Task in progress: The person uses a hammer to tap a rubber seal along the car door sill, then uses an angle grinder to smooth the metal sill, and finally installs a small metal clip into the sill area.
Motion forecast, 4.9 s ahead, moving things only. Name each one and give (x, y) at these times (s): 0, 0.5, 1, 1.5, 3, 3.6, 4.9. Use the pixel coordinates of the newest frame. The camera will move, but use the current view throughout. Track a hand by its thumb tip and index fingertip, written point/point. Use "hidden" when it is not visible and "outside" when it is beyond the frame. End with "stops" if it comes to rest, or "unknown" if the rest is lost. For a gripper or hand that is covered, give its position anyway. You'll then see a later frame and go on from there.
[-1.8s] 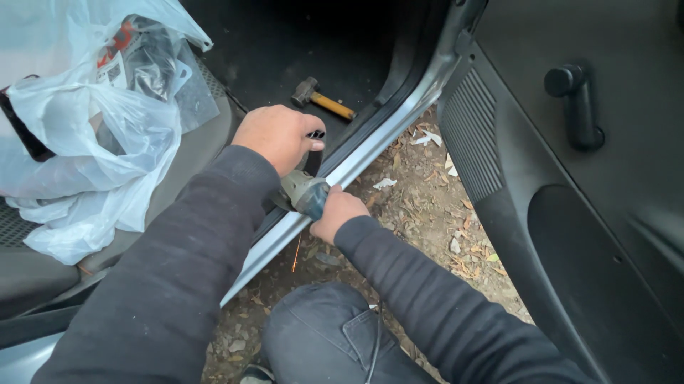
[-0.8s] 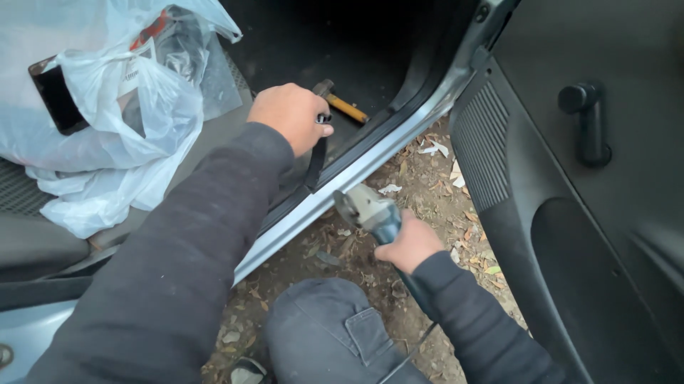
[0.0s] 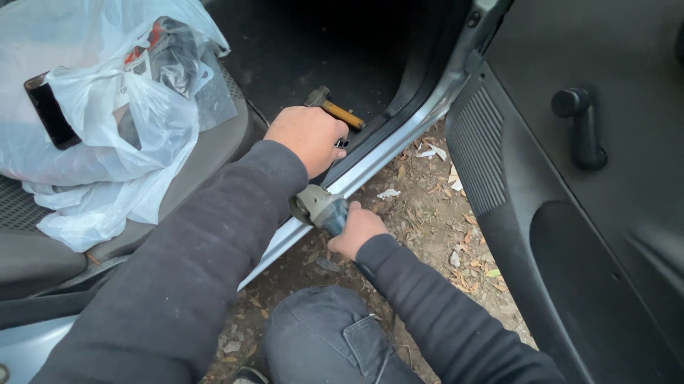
blue angle grinder: (330, 213) (321, 208) (345, 220) (388, 238) (326, 203) (325, 202) (383, 351)
long black rubber door seal: (284, 219) (285, 218) (285, 216) (279, 217) (265, 220) (264, 227) outside
short black rubber seal piece: (336, 149) (336, 155) (324, 166) (305, 158) (316, 160) (309, 158) outside
left hand: (343, 155)/(335, 144) (342, 156)/(335, 145) (337, 146)/(330, 136) (302, 112)/(289, 106) (321, 131)/(315, 117) (310, 119)/(303, 107) outside
right hand: (333, 243)/(355, 215) (324, 238)/(346, 209) (346, 251)/(367, 219) (385, 267)/(406, 236) (331, 233)/(352, 203) (330, 231)/(350, 201) (385, 366)/(342, 338)

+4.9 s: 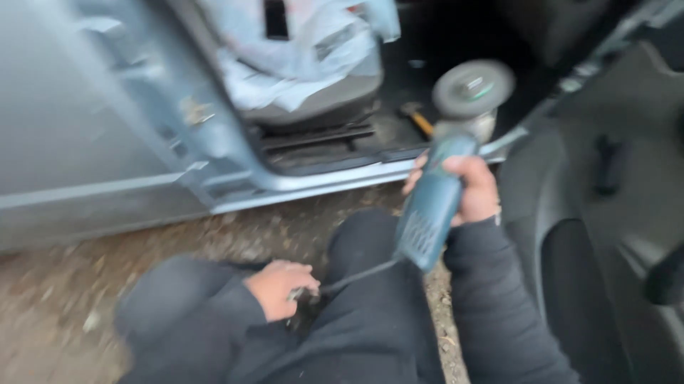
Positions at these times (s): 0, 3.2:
blue angle grinder: (449, 165) outside
short black rubber seal piece: (302, 304) (224, 262)
left hand: (292, 300)/(311, 289) outside
right hand: (452, 164)/(421, 162) (226, 173)/(224, 164)

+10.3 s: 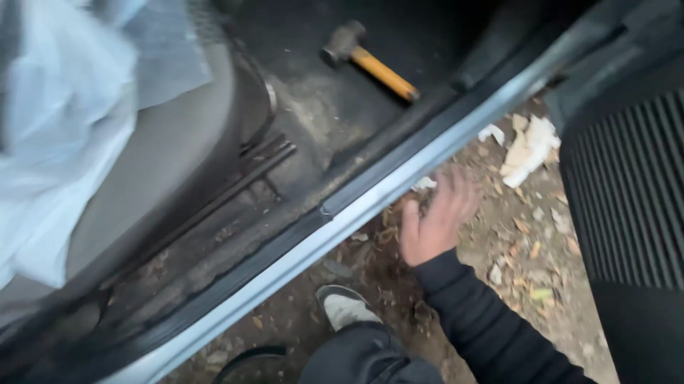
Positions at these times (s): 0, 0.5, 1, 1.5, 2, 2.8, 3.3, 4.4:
long black rubber door seal: (306, 224) (306, 224) (306, 224) (320, 217) stops
right hand: (408, 200)/(435, 173) (354, 229)/(373, 228) (341, 221)/(338, 207) (348, 207)/(345, 194) (344, 215)/(333, 195) (340, 213)/(337, 205) (340, 213)/(333, 204) (344, 214)/(340, 206)

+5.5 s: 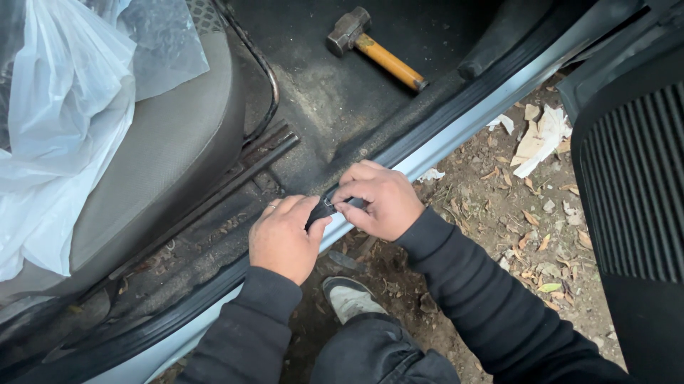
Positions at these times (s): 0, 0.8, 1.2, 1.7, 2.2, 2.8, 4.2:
right hand: (343, 208)/(339, 200) (340, 210)/(335, 193) (339, 206)/(335, 194) (343, 210)/(338, 201) (342, 217)/(336, 206) (341, 220)/(337, 211) (336, 227)/(334, 208)

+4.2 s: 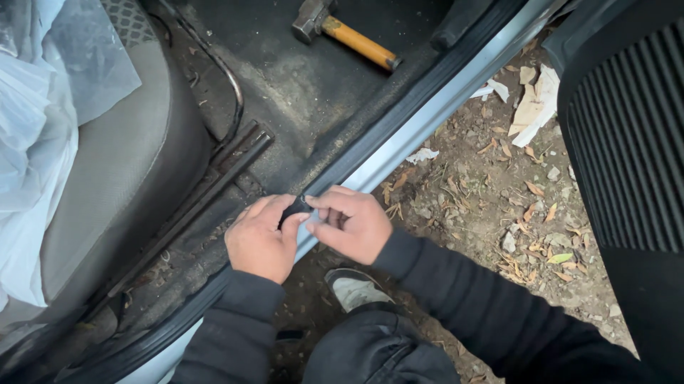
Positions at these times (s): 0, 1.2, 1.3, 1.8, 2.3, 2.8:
left hand: (301, 216)/(291, 200) (293, 217)/(289, 193) (293, 219)/(288, 195) (286, 214)/(283, 189) (289, 220)/(286, 193) (292, 216)/(283, 183)
right hand: (313, 228)/(310, 208) (312, 231)/(300, 203) (308, 229)/(297, 203) (333, 211)/(332, 197) (324, 205)/(319, 189) (307, 209)/(305, 198)

